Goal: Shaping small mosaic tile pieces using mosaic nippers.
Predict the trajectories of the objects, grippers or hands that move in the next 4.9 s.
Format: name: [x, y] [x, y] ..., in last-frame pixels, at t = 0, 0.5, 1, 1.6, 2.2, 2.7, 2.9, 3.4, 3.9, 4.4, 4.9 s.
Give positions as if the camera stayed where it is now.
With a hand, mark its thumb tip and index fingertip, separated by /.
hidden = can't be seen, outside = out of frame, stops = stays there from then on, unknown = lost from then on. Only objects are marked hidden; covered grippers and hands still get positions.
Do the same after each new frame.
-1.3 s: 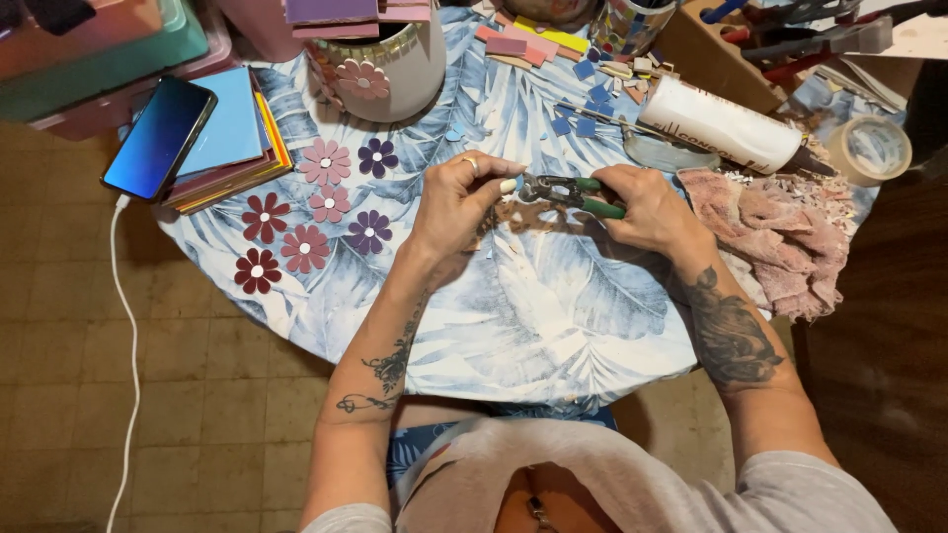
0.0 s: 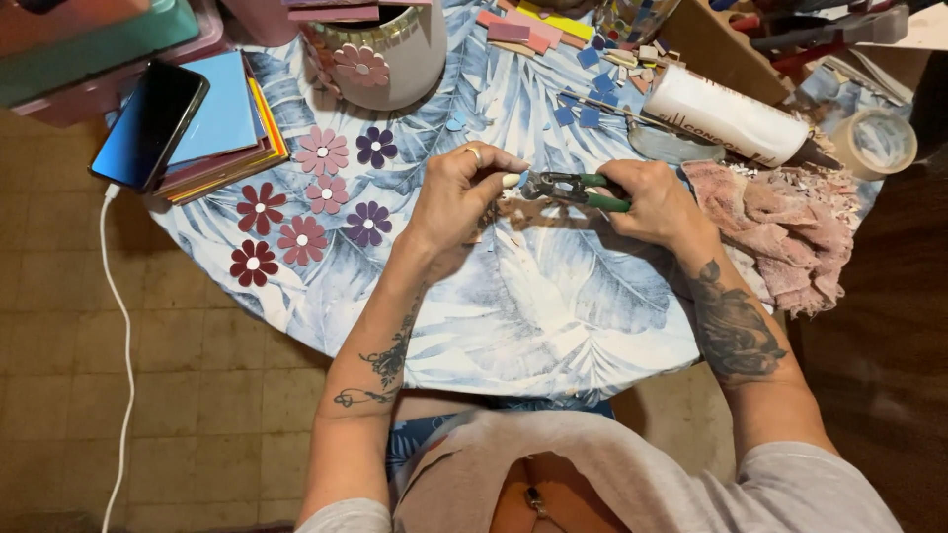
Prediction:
left hand: [510, 177]/[522, 165] [511, 179]/[510, 167] [517, 175]/[520, 154] [515, 174]/[522, 156] [514, 171]/[518, 152] [512, 174]/[520, 159] [516, 177]/[521, 164] [516, 178]/[525, 165] [510, 177]/[518, 170] [505, 157]/[513, 158] [520, 172]/[515, 187]

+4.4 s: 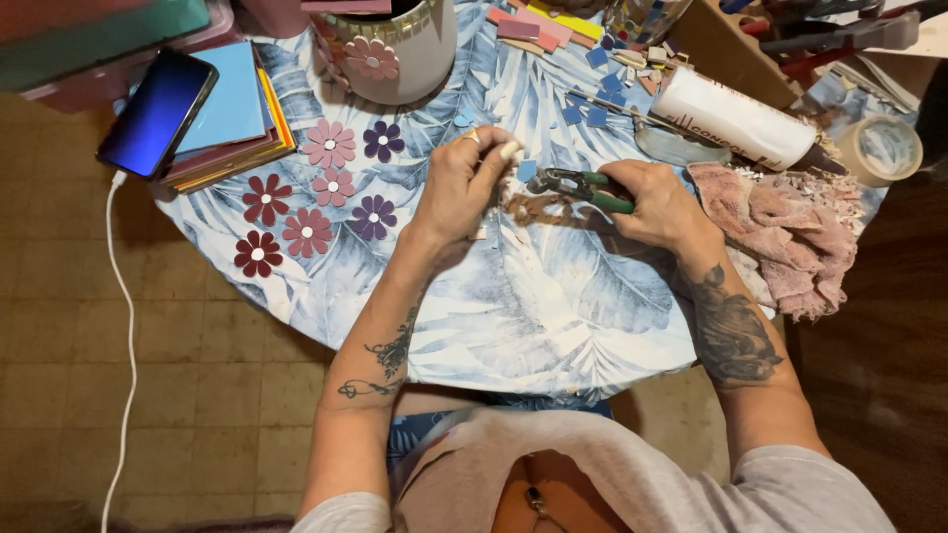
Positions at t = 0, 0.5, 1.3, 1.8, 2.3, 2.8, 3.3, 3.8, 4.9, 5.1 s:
left hand: [513, 152]/[520, 153] [526, 166]/[521, 182] [525, 176]/[521, 189] [521, 174]/[517, 188] [519, 184]/[517, 193] [523, 176]/[519, 186] [528, 169]/[524, 182] stops
right hand: [596, 198]/[594, 180] [600, 198]/[605, 187] [599, 200]/[599, 181] [599, 205]/[597, 178] [608, 215]/[595, 178] [599, 202]/[601, 181] [596, 202]/[606, 185] [600, 202]/[599, 179] [604, 211]/[596, 173] [603, 203]/[599, 175]

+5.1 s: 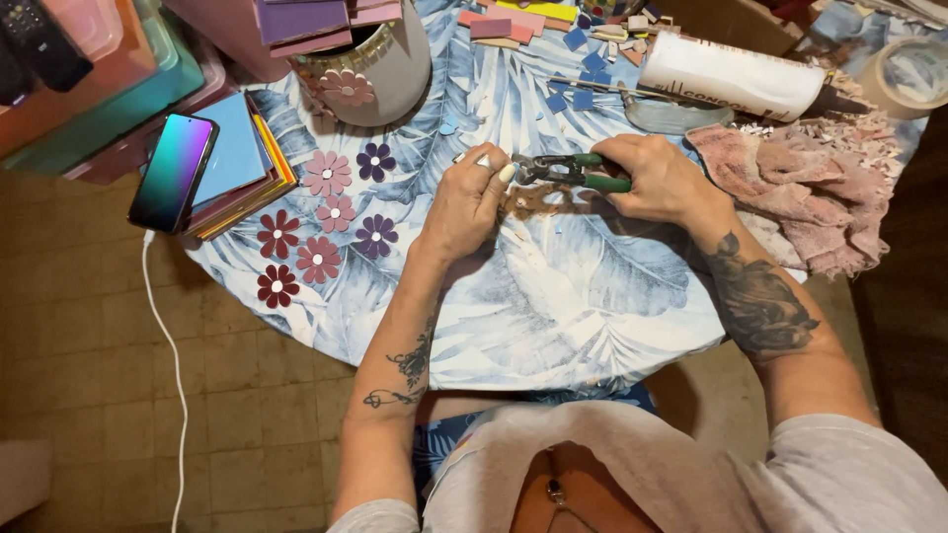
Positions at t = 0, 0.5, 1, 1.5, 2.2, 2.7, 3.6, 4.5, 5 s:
green-handled mosaic nippers: [573, 170] [592, 129] [590, 132] [585, 134] [586, 135] [587, 134] [581, 140] [571, 153] [563, 158]
small light blue tile piece: [515, 169] [496, 150] [497, 145] [498, 149] [456, 151] [440, 143] stops
small light blue tile piece: hidden hidden hidden hidden [470, 221] [470, 221] [470, 221] [481, 165] [474, 152]
left hand: [507, 166]/[506, 184] [489, 145]/[498, 135] [499, 164]/[499, 130] [502, 161]/[503, 134] [457, 159]/[466, 153] [449, 156]/[430, 154] [438, 146]/[424, 140] [464, 163]/[465, 148] [470, 162]/[470, 125]
right hand: [600, 186]/[591, 158] [607, 166]/[601, 130] [602, 157]/[602, 124] [605, 162]/[600, 128] [606, 163]/[607, 130] [607, 161]/[605, 126] [604, 162]/[600, 132] [594, 176]/[591, 145] [599, 184]/[585, 147]

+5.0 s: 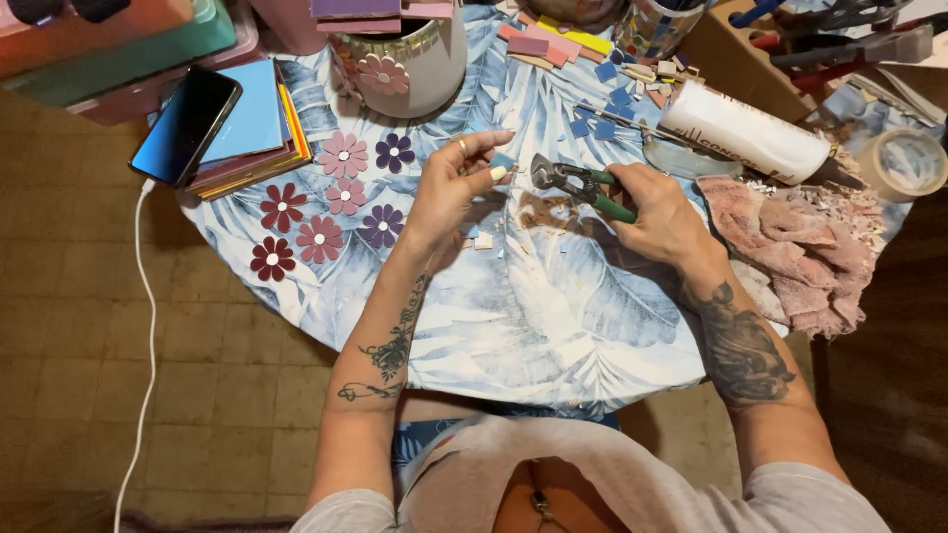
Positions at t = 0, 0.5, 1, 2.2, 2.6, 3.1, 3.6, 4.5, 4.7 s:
small light blue tile piece: [502, 161] [516, 162] [520, 168] [524, 174] [527, 174] stops
left hand: [498, 170]/[503, 136] [508, 164]/[504, 152] [510, 166]/[506, 155] [517, 168]/[521, 154] [521, 168]/[522, 154] [524, 169]/[526, 156] stops

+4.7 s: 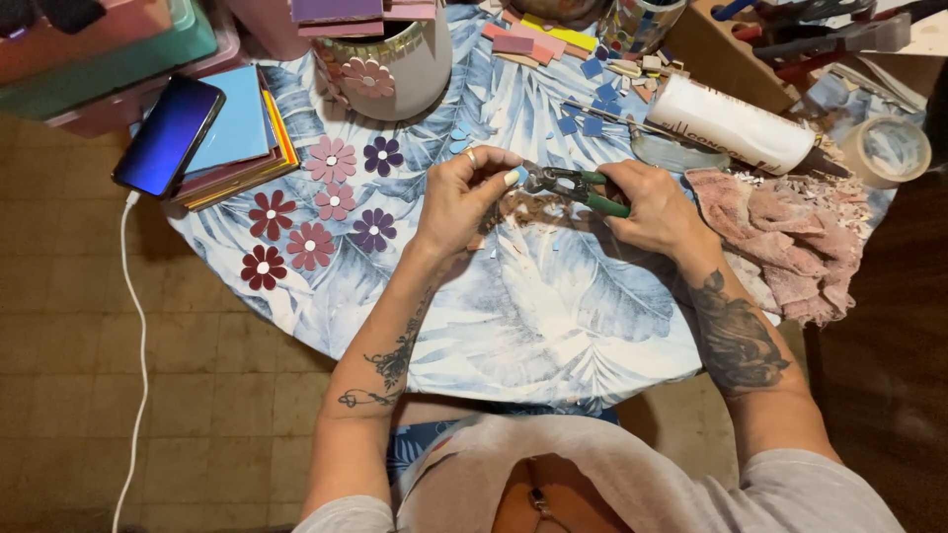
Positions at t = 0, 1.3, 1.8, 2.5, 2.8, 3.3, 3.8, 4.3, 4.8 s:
left hand: [514, 175]/[520, 158] [512, 183]/[521, 165] [510, 183]/[512, 163] [510, 184]/[512, 170] [507, 187]/[513, 175] stops
right hand: [603, 210]/[594, 174] [597, 208]/[590, 180] [593, 208]/[591, 186] [592, 206]/[591, 193] [589, 205]/[592, 193] [589, 209]/[587, 183] [598, 205]/[600, 197] [588, 208]/[587, 185] [590, 207]/[592, 195]

